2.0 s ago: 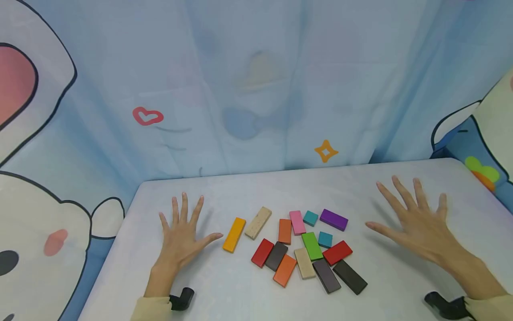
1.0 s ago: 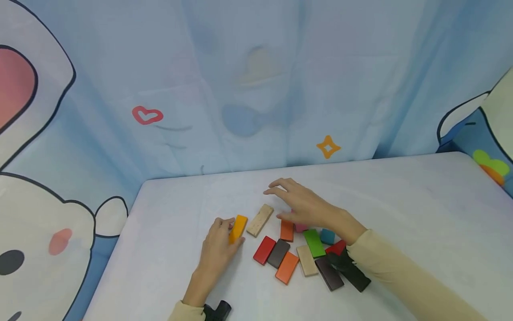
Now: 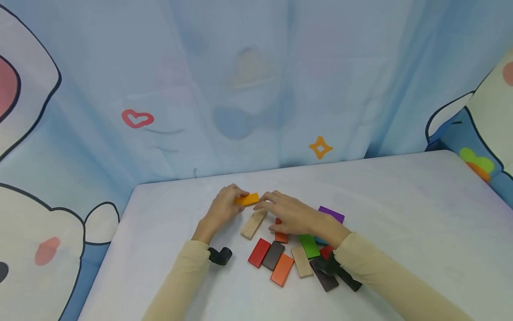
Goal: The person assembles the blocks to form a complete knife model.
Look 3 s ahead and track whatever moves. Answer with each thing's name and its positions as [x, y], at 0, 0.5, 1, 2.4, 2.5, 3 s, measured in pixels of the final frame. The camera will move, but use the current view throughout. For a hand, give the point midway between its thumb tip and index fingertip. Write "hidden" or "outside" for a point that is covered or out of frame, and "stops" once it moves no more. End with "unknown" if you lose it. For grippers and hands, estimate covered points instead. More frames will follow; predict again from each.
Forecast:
long natural wood block: [254, 224] [251, 228] [251, 226] [267, 198] stops
right hand: [276, 218] [268, 225] [268, 223] [282, 198] stops

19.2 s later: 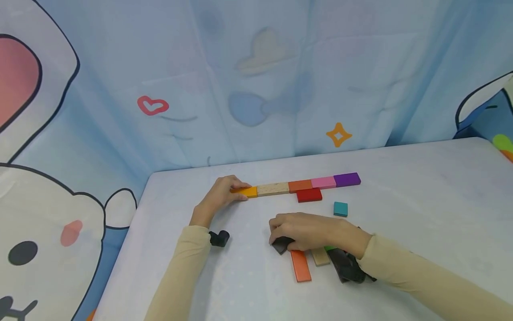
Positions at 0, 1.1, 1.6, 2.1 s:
short dark brown block: [281, 243] [282, 197] stops
right hand: [292, 245] [291, 199] [291, 198] [301, 185]

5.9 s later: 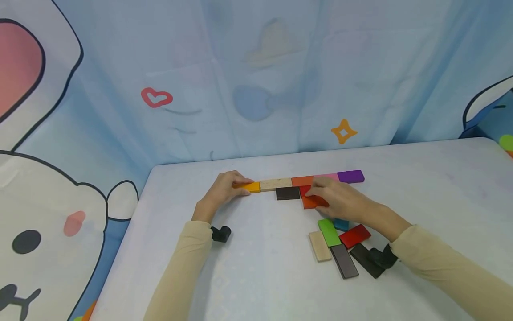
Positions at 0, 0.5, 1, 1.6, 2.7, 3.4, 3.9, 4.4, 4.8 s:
short natural wood block: [320, 246] [320, 246] [320, 246] [320, 246] [303, 246] [287, 205] stops
right hand: [324, 203] [325, 203] [324, 203] [327, 235] [311, 247] [295, 205] [294, 204] [295, 205] [296, 200]

